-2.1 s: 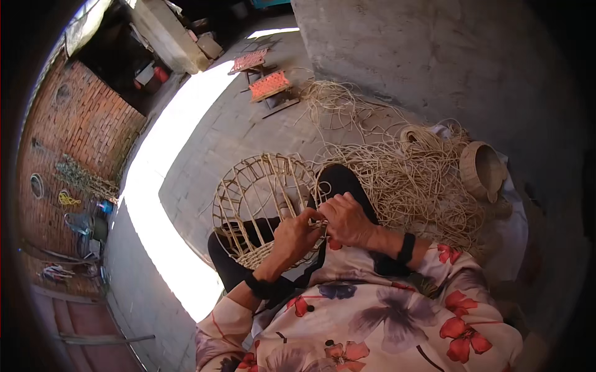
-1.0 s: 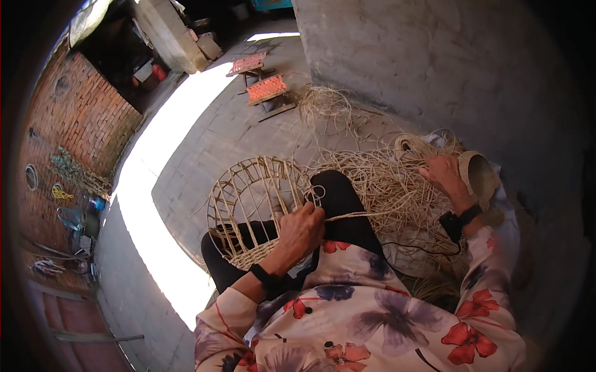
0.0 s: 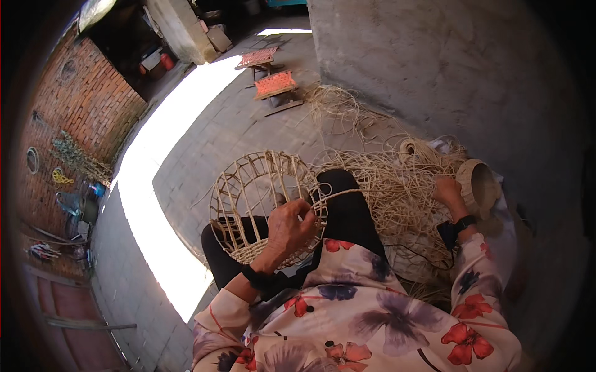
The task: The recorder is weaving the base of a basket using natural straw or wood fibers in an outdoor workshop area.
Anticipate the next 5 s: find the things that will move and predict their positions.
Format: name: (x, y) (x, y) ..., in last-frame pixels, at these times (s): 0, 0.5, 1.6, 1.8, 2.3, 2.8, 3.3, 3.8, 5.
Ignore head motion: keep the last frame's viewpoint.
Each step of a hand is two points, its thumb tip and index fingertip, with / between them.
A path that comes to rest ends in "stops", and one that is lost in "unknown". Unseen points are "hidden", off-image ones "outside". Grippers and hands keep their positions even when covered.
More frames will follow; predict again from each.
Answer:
long straw weaving cord: (352, 191) (313, 206) (312, 213) (305, 213) (277, 210) (291, 193) (285, 206) (255, 219) (239, 234)
left hand: (312, 213)/(308, 212) (304, 204)/(304, 202) (305, 221)/(306, 193) (309, 223)/(305, 204) (263, 228)/(270, 230) (285, 192)/(285, 191) (283, 217)/(285, 196) (237, 230)/(241, 233) (226, 250)/(223, 248)
right hand: (440, 189)/(444, 188) (320, 234)/(316, 218) (328, 231)/(317, 221) (324, 232)/(315, 219) (315, 232)/(299, 222) (300, 244)/(298, 226) (300, 239)/(294, 226) (287, 243)/(274, 234) (268, 245)/(263, 235)

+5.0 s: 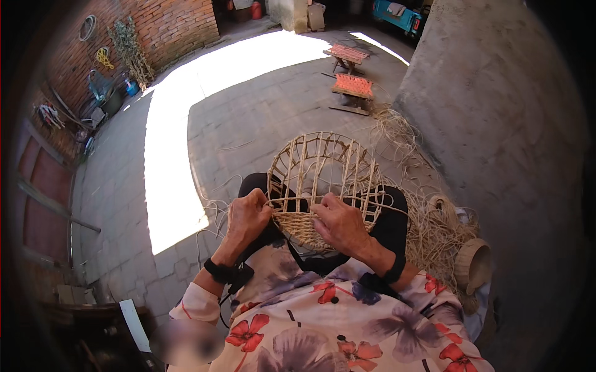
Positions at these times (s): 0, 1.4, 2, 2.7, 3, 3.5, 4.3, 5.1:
long straw weaving cord: (287, 199) (205, 230) (273, 215) (280, 210) (277, 206) (281, 197) (269, 184) (278, 211)
left hand: (265, 207)/(263, 204) (133, 240)/(135, 243) (269, 218)/(264, 212) (275, 211)/(273, 212) (273, 215)/(275, 213) (275, 216)/(274, 210) (275, 213)/(273, 213) (282, 223)/(282, 212)
right hand: (314, 222)/(315, 211) (348, 199)/(346, 191) (340, 214)/(335, 210) (312, 200)/(305, 190) (285, 205)/(272, 187) (289, 192)/(285, 182) (394, 140)/(391, 134) (285, 212)/(286, 207)

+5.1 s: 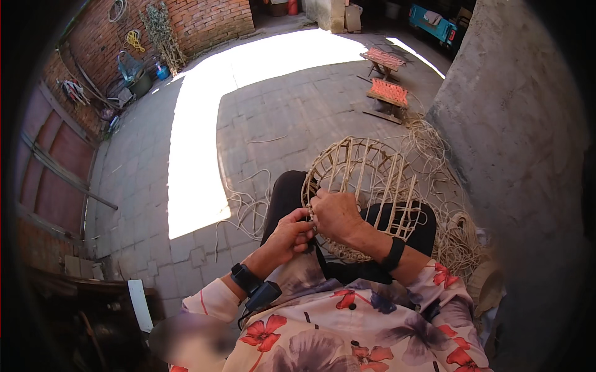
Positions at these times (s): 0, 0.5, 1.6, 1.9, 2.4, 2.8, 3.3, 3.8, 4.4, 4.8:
long straw weaving cord: (310, 212) (287, 205) (332, 186) (326, 200) (350, 211) (360, 186) (368, 212) (354, 182) (357, 197) (392, 208)
left hand: (313, 225)/(314, 214) (317, 222)/(315, 213) (326, 211)/(322, 213) (323, 217)/(326, 215) (330, 215)/(330, 214) (348, 218)/(349, 213) (343, 216)/(345, 210) (350, 216)/(346, 216) (319, 215)/(324, 215) (367, 224)/(365, 222)
right hand: (317, 214)/(319, 210) (320, 204)/(317, 198) (347, 176)/(346, 176) (339, 192)/(334, 194) (365, 218)/(366, 219) (373, 184)/(373, 182) (391, 215)/(391, 218) (367, 187)/(366, 186) (378, 215)/(380, 204) (414, 219)/(418, 219)

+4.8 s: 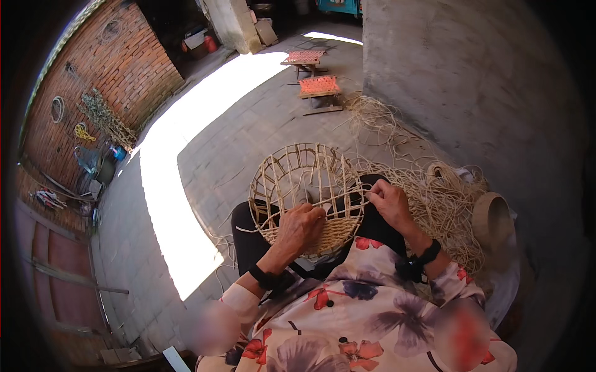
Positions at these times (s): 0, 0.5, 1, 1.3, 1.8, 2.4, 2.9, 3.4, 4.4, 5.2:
long straw weaving cord: (342, 194) (316, 187) (349, 197) (369, 189) (348, 195) (351, 210) (378, 213) (364, 217) (365, 213) (361, 206)
left hand: (323, 219)/(320, 219) (327, 221)/(323, 219) (323, 219)/(321, 217) (350, 195)/(350, 187) (337, 201)/(337, 200) (345, 214)/(342, 214) (316, 196)/(321, 190) (316, 222)/(316, 217) (342, 227)/(344, 219) (348, 228)/(351, 212)
right hand: (370, 195)/(375, 193) (326, 195)/(325, 190) (374, 201)/(373, 192) (383, 192)/(385, 190) (347, 208)/(351, 203) (354, 223)/(359, 222) (407, 211)/(410, 209) (380, 219)/(383, 219) (374, 216)/(378, 212) (369, 204)/(367, 199)

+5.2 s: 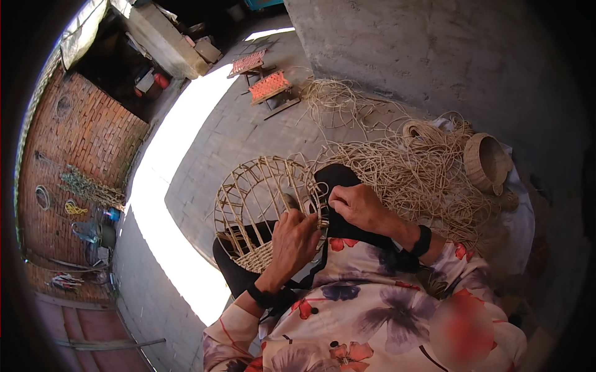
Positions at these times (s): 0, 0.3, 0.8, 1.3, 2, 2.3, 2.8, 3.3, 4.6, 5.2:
long straw weaving cord: (324, 206) (320, 207) (322, 213) (322, 213) (326, 216) (352, 225) (323, 189) (315, 188) (280, 201) (288, 204)
left hand: (318, 232)/(316, 215) (317, 228)/(315, 217) (318, 228)/(317, 217) (317, 226)/(317, 216) (317, 226)/(316, 216) (319, 223)/(318, 216) (291, 204)/(290, 206) (305, 199)/(308, 183) (273, 193)/(276, 191) (289, 214)/(287, 198)
right hand: (331, 202)/(328, 197) (333, 217)/(321, 214) (331, 222)/(330, 217) (326, 220)/(331, 215) (330, 216)/(332, 212) (338, 197)/(348, 203) (367, 142)/(361, 141) (322, 232)/(320, 219) (302, 246)/(293, 226) (302, 240)/(297, 228)

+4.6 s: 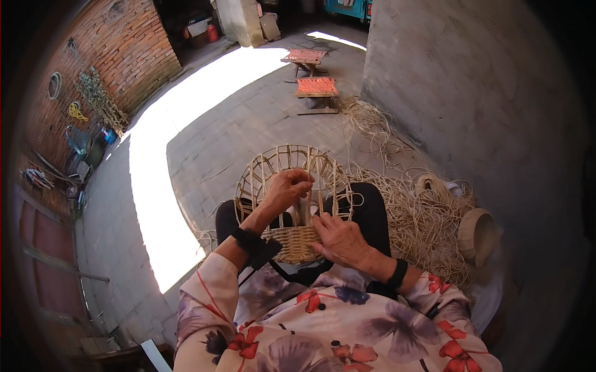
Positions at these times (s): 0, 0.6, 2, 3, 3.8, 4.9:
long straw weaving cord: (311, 193) (317, 199) (294, 201) (259, 205) (280, 215) (257, 225)
left hand: (309, 184)/(310, 183) (313, 209)/(317, 193) (291, 208)/(293, 196) (257, 190)/(253, 164) (263, 231)/(287, 208) (258, 231)/(254, 230)
right hand: (315, 243)/(316, 221) (317, 238)/(316, 225) (296, 238)/(296, 229) (271, 244)/(277, 230) (289, 230)/(281, 224) (267, 223)/(265, 220)

